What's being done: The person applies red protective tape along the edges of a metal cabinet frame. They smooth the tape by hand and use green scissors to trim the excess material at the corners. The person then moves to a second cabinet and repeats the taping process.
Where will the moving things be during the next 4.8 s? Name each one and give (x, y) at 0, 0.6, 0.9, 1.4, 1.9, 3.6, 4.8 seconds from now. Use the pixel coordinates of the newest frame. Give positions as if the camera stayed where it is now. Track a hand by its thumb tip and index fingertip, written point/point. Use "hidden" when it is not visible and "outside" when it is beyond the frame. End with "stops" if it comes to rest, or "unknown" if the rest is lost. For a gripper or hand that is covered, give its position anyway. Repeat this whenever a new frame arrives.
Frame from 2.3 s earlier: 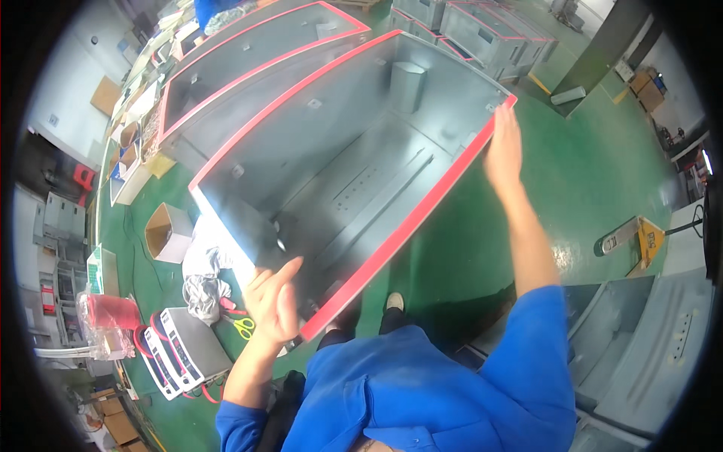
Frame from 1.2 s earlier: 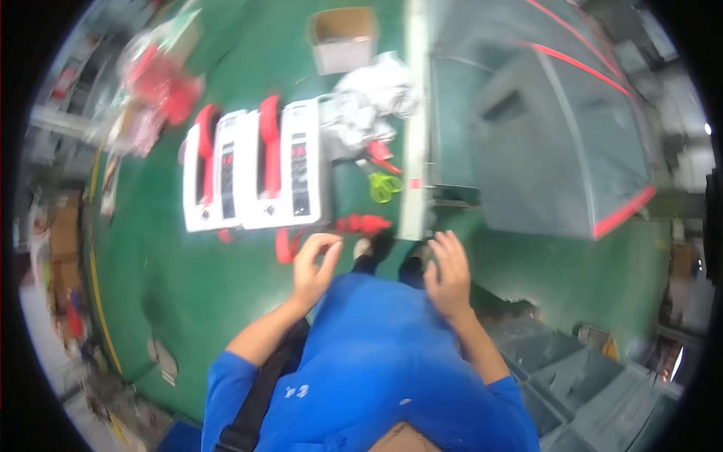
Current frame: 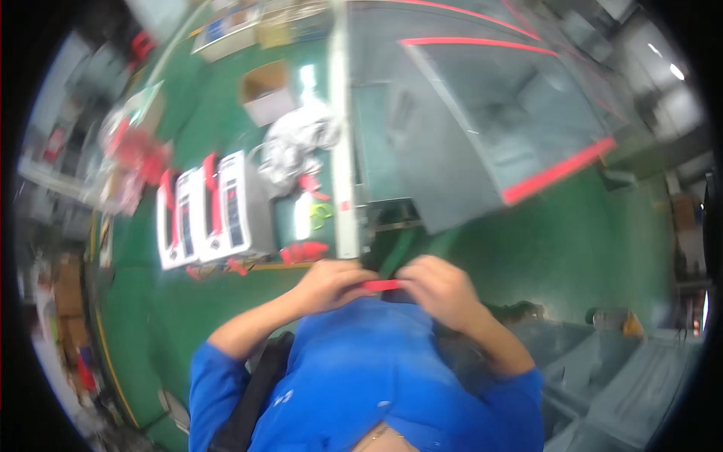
strip of red tape: (383, 285) (465, 170) (463, 133) (454, 113) (452, 119) stops
left hand: (367, 297)/(369, 279) (376, 130)/(374, 122) (381, 68)/(375, 64) (388, 37)/(387, 38) (401, 40)/(399, 43) stops
right hand: (406, 283)/(408, 277) (541, 227)/(548, 204) (535, 214)/(538, 210) (522, 197)/(522, 199) (510, 203)/(509, 210) (504, 203)/(504, 209) (504, 205)/(506, 212)

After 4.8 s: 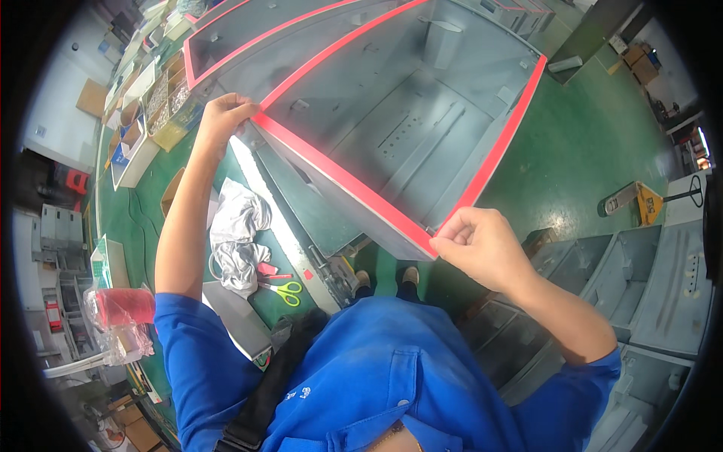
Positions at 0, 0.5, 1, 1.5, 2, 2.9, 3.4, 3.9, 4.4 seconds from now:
right hand: (439, 243)/(446, 242) (438, 245)/(446, 244) (464, 246)/(471, 240) (445, 248)/(444, 224) (436, 249)/(434, 234) (440, 243)/(437, 234) stops

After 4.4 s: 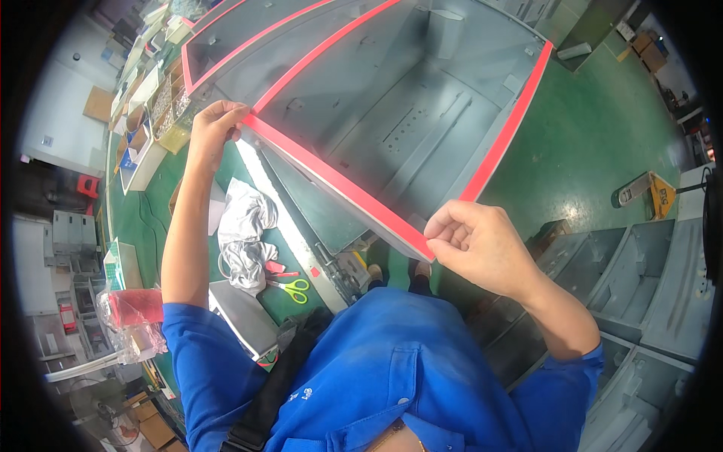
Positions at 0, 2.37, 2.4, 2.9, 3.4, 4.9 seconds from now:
strip of red tape: (334, 180) (338, 169) (337, 169) (332, 165) stops
left hand: (244, 110)/(246, 111) (258, 108)/(257, 109) (259, 107)/(257, 108) (259, 108)/(258, 111) (260, 109)/(259, 111) (252, 101)/(260, 102)
right hand: (439, 244)/(435, 236) (454, 260)/(439, 248) (455, 260)/(440, 248) (457, 257)/(441, 249) stops

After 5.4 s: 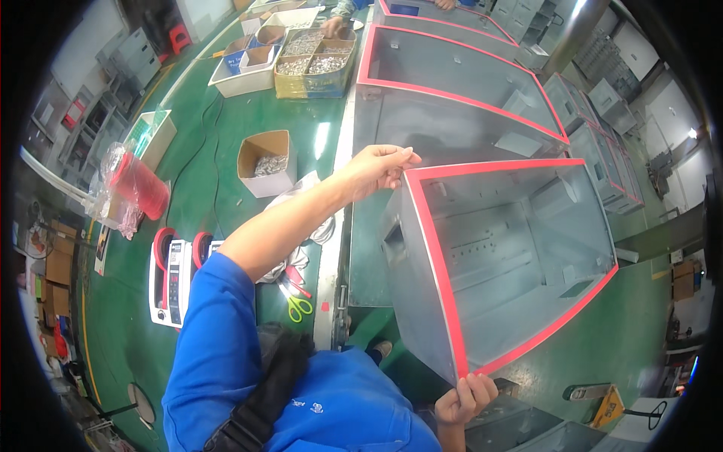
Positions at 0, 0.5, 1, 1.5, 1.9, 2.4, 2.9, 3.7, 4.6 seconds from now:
strip of red tape: (439, 269) (441, 276) (440, 287) (440, 287) (440, 287) (440, 287) (440, 287) (440, 287) (436, 274)
left hand: (411, 156)/(416, 161) (413, 164)/(413, 168) (402, 193)/(404, 172) (444, 368)/(464, 352) (445, 373)/(463, 356) (449, 371)/(467, 360) (430, 270)/(444, 244) (395, 208)/(398, 184) (405, 173)/(403, 170)
right hand: (465, 389)/(460, 382) (461, 385)/(458, 384) (477, 387)/(475, 388) (506, 367)/(506, 371) (519, 328)/(507, 323) (438, 218)/(412, 200) (455, 216)/(430, 194) (415, 173)/(406, 166) (439, 187)/(431, 172)

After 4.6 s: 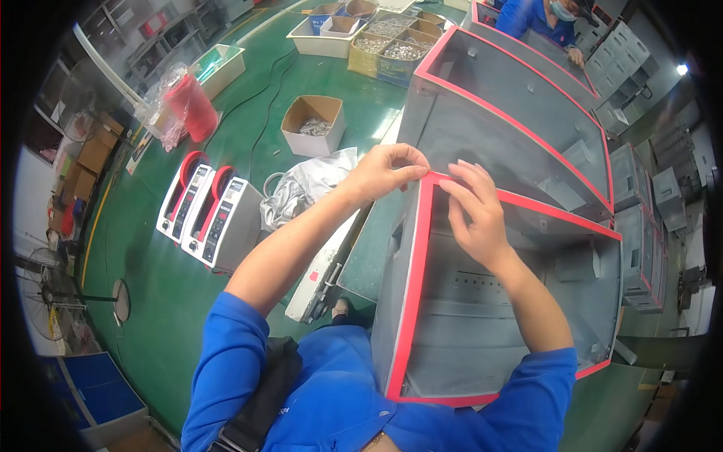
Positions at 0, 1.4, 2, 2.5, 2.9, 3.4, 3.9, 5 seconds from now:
green-handled scissors: (287, 265) (287, 265) (287, 265) (289, 266) (332, 190) (442, 156) (477, 141) (466, 197)
left hand: (426, 173)/(425, 171) (422, 179)/(432, 168) (319, 208)/(314, 210) (297, 267)/(288, 267) (340, 194)/(344, 187) (423, 157)/(429, 147) (432, 177)/(432, 168) (438, 184)/(440, 177)
right hand: (454, 199)/(449, 180) (443, 199)/(431, 176) (435, 202)/(434, 193) (439, 202)/(436, 172) (440, 198)/(442, 159) (450, 186)/(442, 160) (486, 174)/(480, 146) (467, 230)/(456, 199)

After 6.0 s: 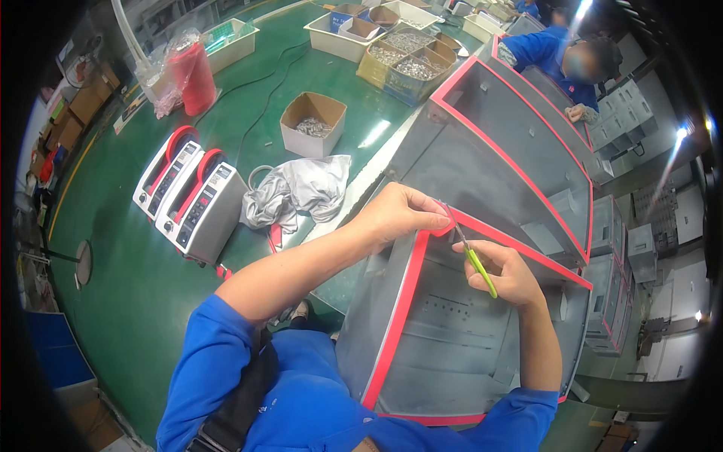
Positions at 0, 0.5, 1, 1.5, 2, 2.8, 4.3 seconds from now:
green-handled scissors: (469, 251) (470, 253) (470, 252) (472, 251) (504, 240) (491, 245) (520, 247)
left hand: (447, 224)/(445, 221) (447, 225)/(444, 222) (449, 226)/(444, 223) (448, 225)/(445, 222) (443, 216)/(440, 212) (419, 206)/(416, 198) (429, 200)/(423, 193)
right hand: (466, 285)/(457, 250) (465, 281)/(456, 249) (462, 279)/(458, 252) (463, 275)/(463, 252) (485, 244)/(487, 231) (472, 259)/(476, 239) (482, 255)/(499, 233)

